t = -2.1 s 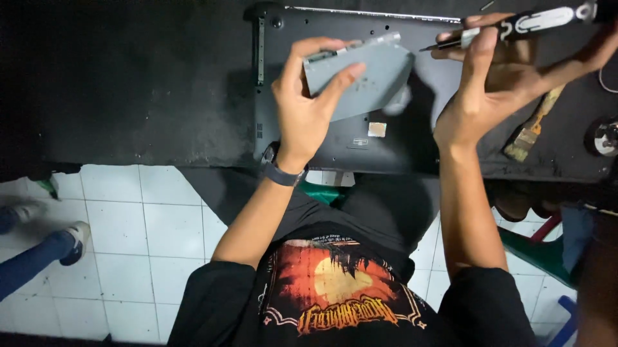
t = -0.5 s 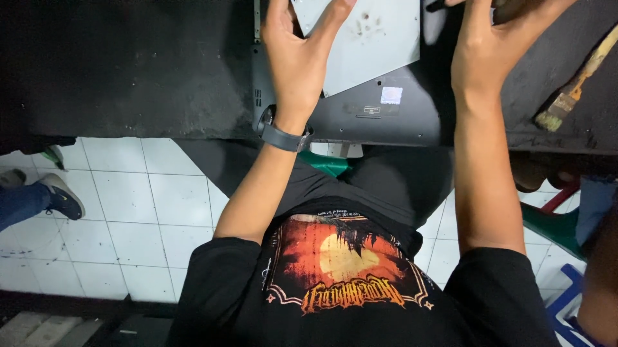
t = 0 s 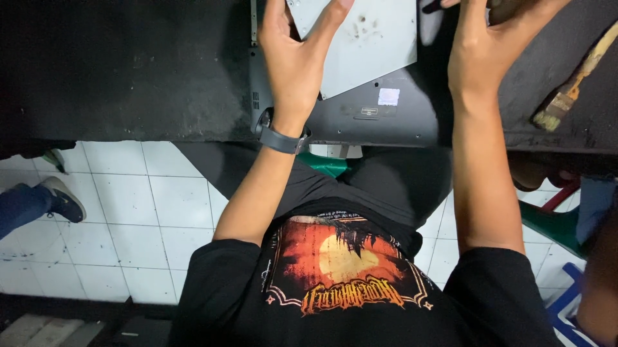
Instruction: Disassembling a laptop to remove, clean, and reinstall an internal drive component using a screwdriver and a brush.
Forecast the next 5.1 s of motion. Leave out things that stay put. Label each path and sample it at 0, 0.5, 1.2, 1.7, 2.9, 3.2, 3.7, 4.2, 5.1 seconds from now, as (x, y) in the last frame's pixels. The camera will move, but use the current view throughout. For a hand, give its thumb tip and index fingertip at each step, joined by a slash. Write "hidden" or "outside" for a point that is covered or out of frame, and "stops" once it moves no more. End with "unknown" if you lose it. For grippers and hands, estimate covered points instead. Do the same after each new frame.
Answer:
silver optical drive: (362, 33) (363, 32) (338, 62) (323, 48) (343, 53) (347, 51) (352, 44) stops
black and white screwdriver: hidden hidden outside hidden hidden outside outside outside (480, 9)
left hand: (345, 4)/outside (346, 7)/outside (305, 32)/(296, 19) (289, 50)/(274, 23) (333, 61)/(297, 14) (338, 54)/(297, 6) (390, 56)/(396, 27) (386, 49)/(390, 42) (388, 50)/(388, 42)
right hand: outside outside outside outside outside outside outside outside (450, 15)/outside

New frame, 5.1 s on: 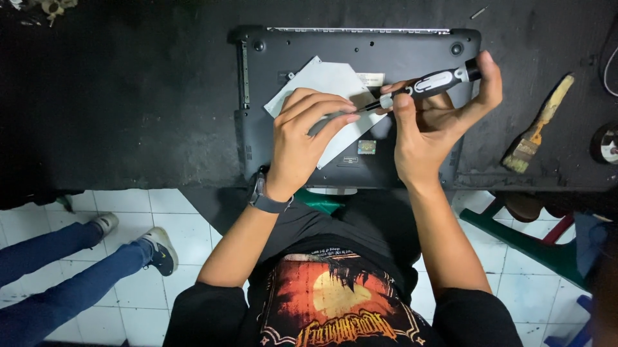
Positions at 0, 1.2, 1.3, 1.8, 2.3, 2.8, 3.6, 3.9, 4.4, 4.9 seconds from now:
silver optical drive: (323, 109) (321, 112) (319, 110) (311, 108) stops
black and white screwdriver: (423, 88) (392, 23) (350, 25) (340, 35) (318, 41) (328, 42) (329, 45) (331, 41) (321, 42) (323, 43)
left hand: (356, 116)/(355, 109) (348, 145)/(327, 90) (345, 138)/(332, 88) (339, 134)/(327, 99) (340, 135)/(325, 92) (339, 134)/(325, 101) (340, 134)/(326, 97) (340, 135)/(323, 104) (340, 135)/(324, 106) (342, 136)/(323, 94)
right hand: (402, 91)/(480, 65) (373, 31)/(449, 13) (341, 33)/(386, 4) (330, 42)/(364, 8) (321, 55)/(329, 16) (310, 56)/(338, 23) (315, 55)/(340, 26) (312, 59)/(347, 21) (320, 53)/(335, 21) (312, 56)/(331, 21)

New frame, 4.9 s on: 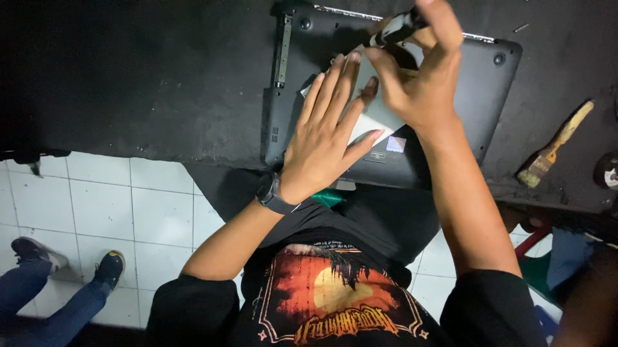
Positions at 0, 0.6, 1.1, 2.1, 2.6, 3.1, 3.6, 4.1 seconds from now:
silver optical drive: (358, 97) (361, 97) (360, 98) (367, 98) (369, 83) (394, 78) (400, 90) (400, 90)
black and white screwdriver: (396, 29) (395, 26) (397, 31) hidden hidden hidden (498, 119) (589, 272)
left hand: (384, 129)/(371, 84) (385, 129)/(369, 96) (385, 130)/(370, 97) (377, 139)/(383, 87) (396, 150)/(401, 88) (393, 112)/(397, 85) (441, 187)/(442, 177) (435, 198)/(428, 188)
right hand: (372, 41)/(421, 6) (368, 35)/(419, 4) (386, 40)/(427, 7) unknown

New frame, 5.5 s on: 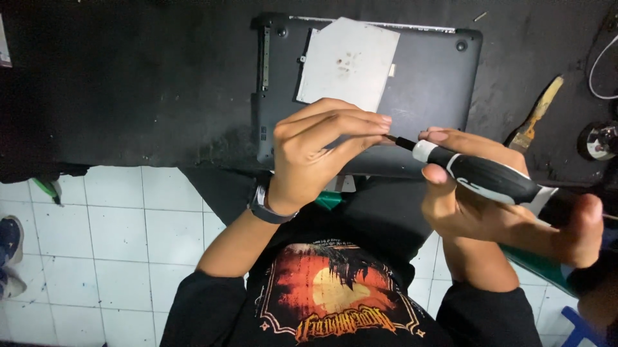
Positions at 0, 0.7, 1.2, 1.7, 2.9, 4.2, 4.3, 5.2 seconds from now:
black and white screwdriver: (483, 177) (421, 109) (399, 113) (389, 113) (397, 116) stops
left hand: (390, 138)/(387, 127) (361, 113)/(374, 83) stops
right hand: (433, 168)/(452, 156) (412, 110)/(461, 102) (396, 121)/(424, 112) (390, 122)/(404, 105) (383, 117)/(413, 113) (381, 117)/(420, 111) (384, 117)/(416, 105) (389, 123)/(424, 112)

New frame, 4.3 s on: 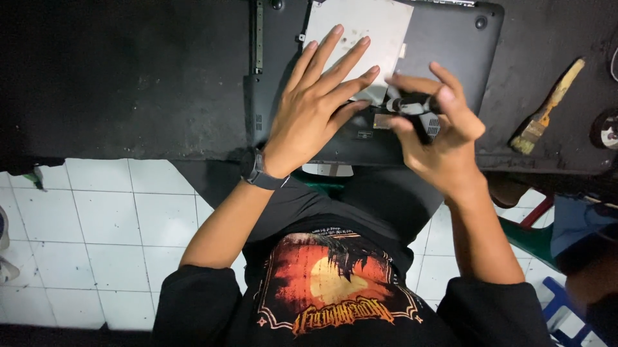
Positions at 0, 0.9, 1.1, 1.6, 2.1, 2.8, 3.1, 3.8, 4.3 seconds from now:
black and white screwdriver: (411, 105) (411, 108) (406, 109) (413, 106) (412, 111) (417, 107) (414, 111) (504, 92) (544, 63)
left hand: (366, 99)/(383, 66) (366, 101)/(383, 67) (363, 99)/(382, 67) (367, 101)/(382, 67) (368, 101)/(383, 67) (367, 101)/(382, 67) (366, 100)/(383, 66) (370, 100)/(385, 67) (360, 78)/(294, 23)
right hand: (393, 107)/(439, 101) (399, 114)/(447, 107) (398, 115)/(431, 105) (393, 118)/(440, 99) (392, 112)/(442, 108) (397, 115)/(445, 106) (392, 117)/(448, 102) (469, 86)/(578, 85) (538, 68)/(584, 27)

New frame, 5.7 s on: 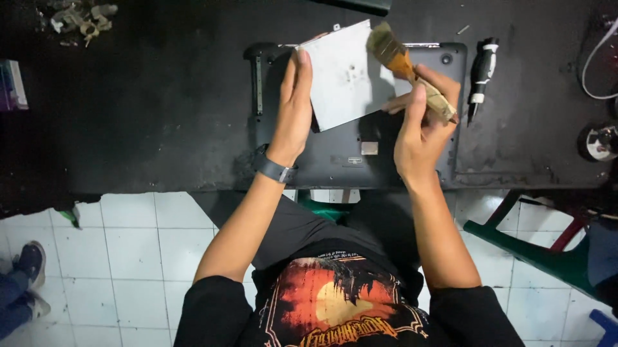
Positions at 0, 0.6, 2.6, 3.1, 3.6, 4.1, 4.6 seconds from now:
silver optical drive: (350, 75) (356, 86) (340, 76) (340, 77) (345, 78) (365, 92) (373, 103)
wooden-handled paintbrush: (410, 71) (368, 120) (465, 100) (465, 100) (465, 100) (475, 114) (508, 123)
left hand: (302, 55)/(322, 32) (301, 64)/(303, 48) (295, 39)/(301, 32) (297, 39)/(305, 32) (345, 68)/(319, 36) (359, 106)/(355, 92) (367, 117)/(377, 94)
right hand: (413, 94)/(401, 85) (382, 110)/(370, 117) unknown

